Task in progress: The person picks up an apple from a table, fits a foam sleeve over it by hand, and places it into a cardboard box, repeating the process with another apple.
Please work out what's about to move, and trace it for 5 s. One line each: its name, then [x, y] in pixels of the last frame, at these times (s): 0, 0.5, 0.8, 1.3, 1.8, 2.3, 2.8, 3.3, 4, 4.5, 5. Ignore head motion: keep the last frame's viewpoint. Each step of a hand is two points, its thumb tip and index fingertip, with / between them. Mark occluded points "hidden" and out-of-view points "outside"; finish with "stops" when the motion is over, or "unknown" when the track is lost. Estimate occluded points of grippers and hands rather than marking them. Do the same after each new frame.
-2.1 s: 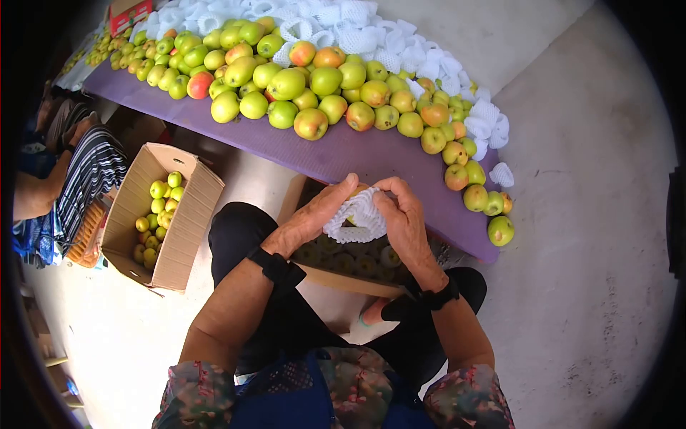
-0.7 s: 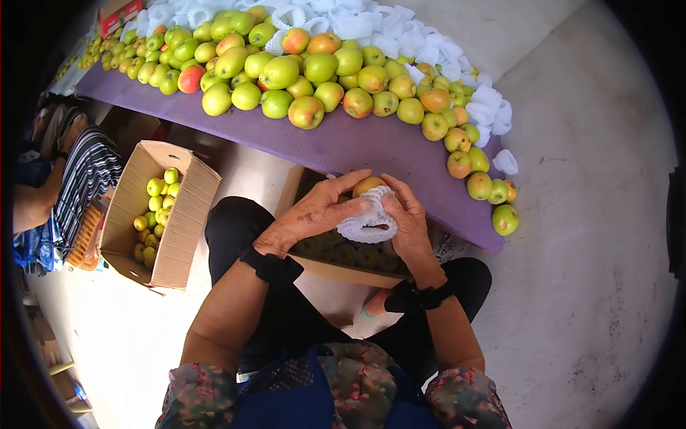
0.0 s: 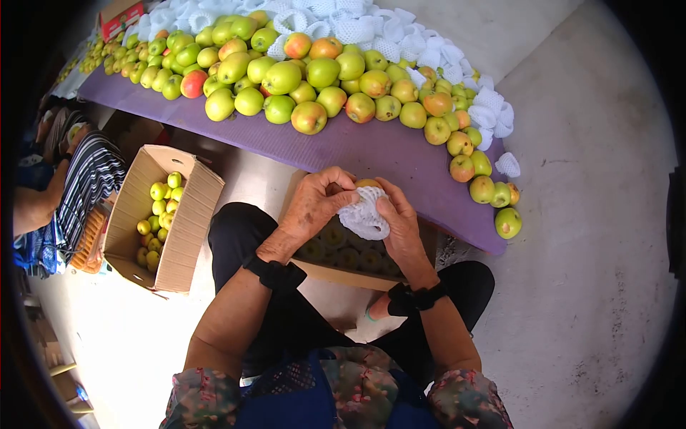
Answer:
yellow-red apple: [367, 197] [364, 193] [365, 195] [362, 194] [360, 189] [368, 186] [365, 178] [374, 181] [374, 192] [366, 201] [361, 208]
white foam sleeve: [364, 213] [358, 205] [363, 205] [362, 200] [361, 193] [367, 196] [364, 184] [378, 169] [374, 189] [366, 201] [362, 210]
left hand: [355, 198]/[353, 191] [345, 175]/[343, 178] [347, 178]/[348, 183] [340, 164]/[359, 186] [333, 161]/[356, 183] [338, 162]/[360, 186] [330, 156]/[361, 168] [348, 164]/[346, 155] [363, 184]/[364, 174] [352, 180]/[358, 184] [347, 185]/[341, 183]
right hand: [379, 199]/[374, 180] [375, 206]/[376, 174] [379, 208]/[380, 173] [374, 202]/[373, 171] [382, 188]/[377, 175] [393, 180]/[388, 170] [387, 191]/[399, 156] [374, 186]/[393, 155] [388, 200]/[402, 166] [359, 214]/[373, 172] [353, 220]/[364, 189]

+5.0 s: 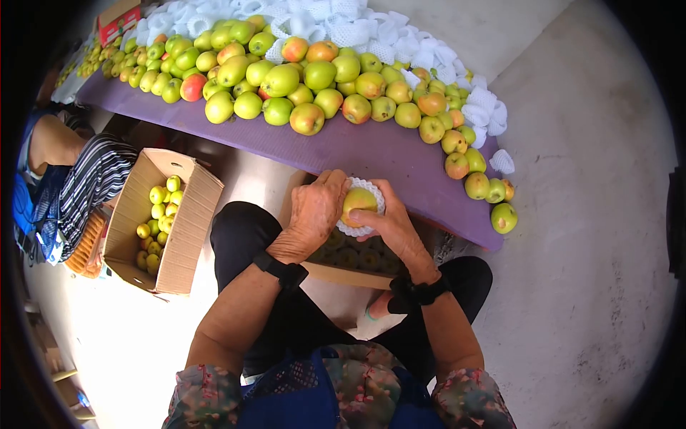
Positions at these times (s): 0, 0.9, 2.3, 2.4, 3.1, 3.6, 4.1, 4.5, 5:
yellow-red apple: [359, 205] [364, 202] [357, 214] [357, 213] [357, 209] [377, 232] [351, 244] [348, 251] [342, 257]
white foam sleeve: [360, 206] [364, 202] [356, 214] [356, 213] [357, 209] [376, 232] [351, 244] [348, 251] [342, 257]
left hand: [345, 183]/[339, 181] [349, 194]/[346, 179] [359, 200]/[356, 197] [361, 200]/[357, 198] [360, 196]/[351, 173] [353, 184]/[346, 178] [348, 179]/[347, 180] [353, 185]/[346, 183] [356, 183]/[351, 178]
right hand: [352, 216]/[362, 186] [362, 204]/[378, 175] [338, 243]/[372, 186] [342, 246]/[371, 186] [366, 201]/[358, 194] [386, 226]/[375, 217] [354, 242]/[353, 241] [349, 246]/[347, 246] [339, 252]/[334, 253]

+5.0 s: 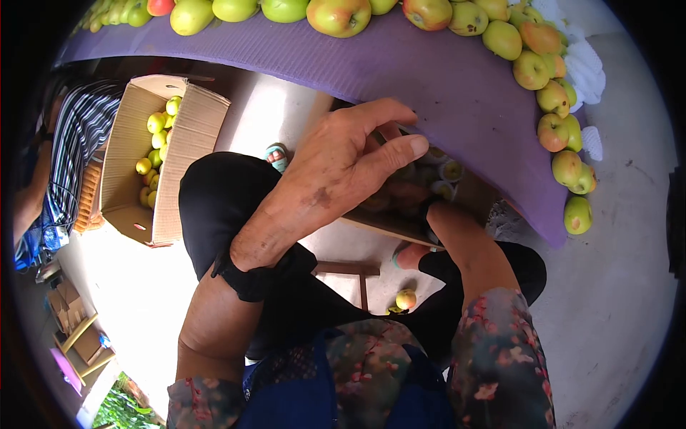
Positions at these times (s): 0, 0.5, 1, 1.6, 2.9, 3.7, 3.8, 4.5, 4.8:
white foam sleeve: [587, 78] [587, 78] [587, 78] [587, 78] [584, 75] [516, 144] [484, 154] [409, 174] [409, 189]
left hand: [425, 149]/[414, 127] [426, 144]/[418, 124] [438, 139]/[431, 126] [444, 98]/[447, 101] [435, 115]/[439, 120] [432, 118]/[435, 100] [432, 118]/[428, 104] [378, 142]/[401, 150] [377, 142]/[397, 140]
right hand: [373, 190]/[367, 190] [376, 190]/[374, 188] [392, 200]/[395, 197] [431, 191]/[425, 171] [580, 93]/[580, 83] [545, 137]/[544, 131] [514, 144]/[517, 136] [435, 149]/[442, 121] [445, 160]/[450, 131]

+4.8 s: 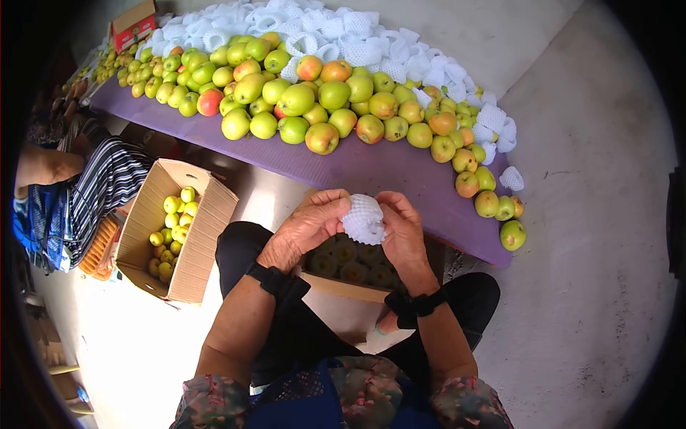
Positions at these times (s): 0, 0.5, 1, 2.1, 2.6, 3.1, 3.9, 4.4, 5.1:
white foam sleeve: [363, 219] [361, 200] [360, 208] [363, 240] [373, 241] [365, 239] [375, 244] [376, 250] [368, 220]
left hand: [346, 195]/[354, 196] [347, 187]/[349, 196] [348, 195]/[352, 195] [370, 234]/[376, 216] [359, 249]/[372, 221] [362, 236]/[366, 216] [372, 241]/[376, 220] [375, 252]/[384, 230] [361, 208]/[362, 200]
right hand: [380, 206]/[380, 192] [396, 215]/[395, 211] [376, 221]/[374, 216] [392, 228]/[389, 226] [402, 222]/[399, 220] [401, 225]/[395, 219] [401, 233]/[404, 230] [399, 237]/[403, 230] [399, 236]/[408, 219]

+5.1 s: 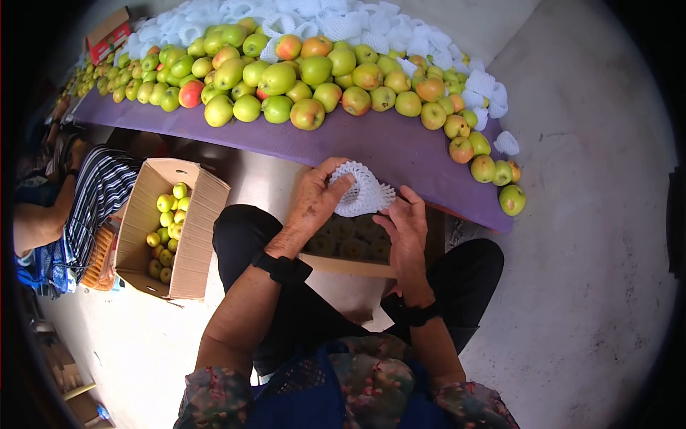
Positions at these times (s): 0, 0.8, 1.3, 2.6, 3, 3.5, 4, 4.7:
white foam sleeve: [360, 190] [363, 205] [368, 213] [338, 207] [336, 203] [334, 194] [335, 192] [351, 199]
large green apple: [277, 78] [277, 78] [277, 78] [277, 78] [275, 79] [285, 70] [393, 175] [396, 217]
left hand: [353, 179]/[353, 171] [357, 201]/[354, 173] [357, 216]/[362, 193] [330, 195]/[325, 187] [328, 193]/[322, 187] [326, 187]/[319, 180] [323, 185]/[320, 173] [341, 194]/[331, 185]
right hand: [394, 205]/[402, 187] [373, 207]/[381, 186] [376, 213]/[379, 198] [302, 105]/[301, 75] [287, 84]/[260, 68] [290, 78]/[276, 53] [407, 188]/[400, 146] [412, 220]/[402, 195]

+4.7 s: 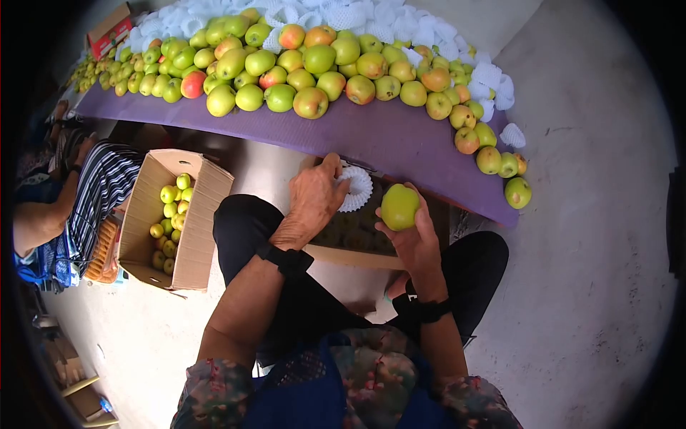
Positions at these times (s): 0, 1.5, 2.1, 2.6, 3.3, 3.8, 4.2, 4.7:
white foam sleeve: [355, 189] [384, 218] [376, 252] [368, 286] [392, 282] [386, 255] [387, 262] [384, 266]
large green apple: [400, 207] [390, 249] [385, 270] [380, 265] [372, 288] [366, 272] [366, 284] [364, 268]
left hand: [344, 184]/[334, 174] [374, 229]/[366, 225] [367, 250]/[364, 252] [362, 267]/[358, 267] [385, 291]/[374, 271] [361, 266]/[372, 252] [363, 286]/[375, 260] [369, 267]/[362, 251]
right hand: [417, 211]/[406, 185] [387, 279]/[402, 228] [391, 297]/[387, 251] [388, 286]/[384, 252] [377, 312]/[381, 261] [393, 275]/[392, 259] [389, 277]/[390, 261] [390, 279]/[390, 268]

